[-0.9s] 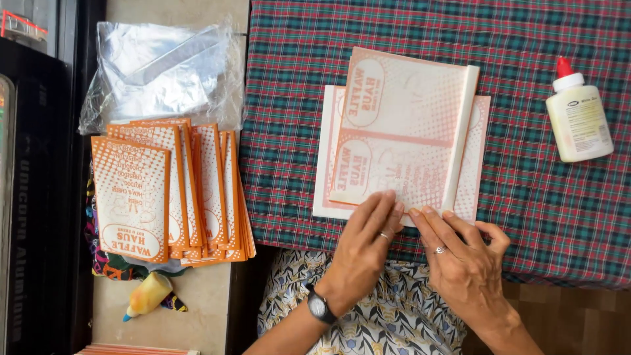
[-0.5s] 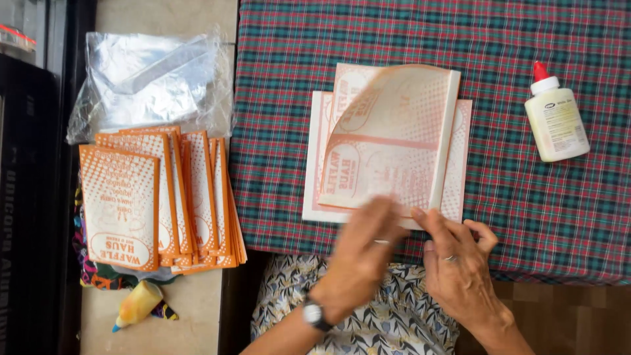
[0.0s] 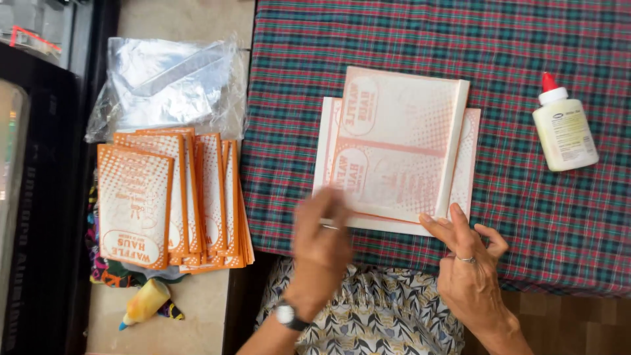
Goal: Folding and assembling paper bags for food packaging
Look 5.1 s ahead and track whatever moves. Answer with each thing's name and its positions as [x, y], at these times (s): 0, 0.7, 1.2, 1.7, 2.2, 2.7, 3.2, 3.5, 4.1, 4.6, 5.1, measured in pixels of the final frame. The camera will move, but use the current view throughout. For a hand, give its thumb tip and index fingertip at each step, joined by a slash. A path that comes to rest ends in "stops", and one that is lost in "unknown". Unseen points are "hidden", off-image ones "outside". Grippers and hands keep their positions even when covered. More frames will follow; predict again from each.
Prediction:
orange and white Waffle Haus paper bag sheet: [399, 148] [400, 142] [400, 143] [396, 141] [376, 151] [377, 153] [376, 165] [365, 170] [372, 216] [376, 216] [381, 233]
round blue lid: hidden [431, 239] [449, 223] [480, 227] [437, 175] [458, 90] [464, 129] [468, 134] stops
left hand: [342, 215]/[351, 200] [404, 240]/[426, 212] [395, 241]/[385, 211] [391, 240]/[377, 214] [408, 256]/[412, 234] [417, 239]/[403, 244] [415, 236]/[395, 262] [420, 240]/[417, 238] [388, 192]/[408, 163] [390, 177]/[400, 170] [389, 181]/[392, 184]
right hand: [456, 248]/[453, 210] [427, 243]/[429, 216] [428, 233]/[445, 221] [457, 230]/[474, 218] [417, 179]/[433, 166] [433, 98]/[466, 87] [445, 134]/[475, 127] [452, 162]/[444, 181] [419, 211]/[418, 194] [417, 239]/[425, 216] [443, 258]/[446, 254]

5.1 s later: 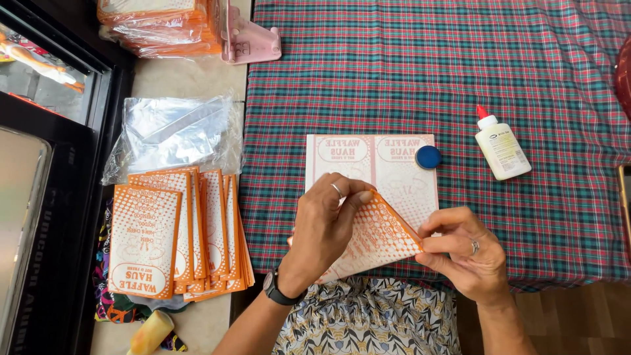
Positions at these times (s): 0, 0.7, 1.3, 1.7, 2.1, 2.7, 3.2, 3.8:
orange and white Waffle Haus paper bag sheet: [365, 237] [369, 245] [375, 227] [379, 163] [372, 182] stops
round blue lid: [428, 158] [428, 158] [428, 158] [428, 158] [428, 158] [428, 158] [400, 205] [402, 217]
left hand: [365, 192]/[367, 194] [374, 210]/[376, 201] [371, 195]/[379, 187] [355, 211]/[362, 202] [346, 232]/[351, 226] [353, 227]/[351, 226] [347, 222]/[360, 212] [349, 222]/[357, 209]
right hand: [419, 256]/[420, 251] [427, 261]/[430, 253] [423, 228]/[433, 213] [407, 210]/[411, 213] [393, 230]/[385, 229] [401, 216]/[396, 213] [391, 208]/[394, 196] [388, 220]/[394, 201]

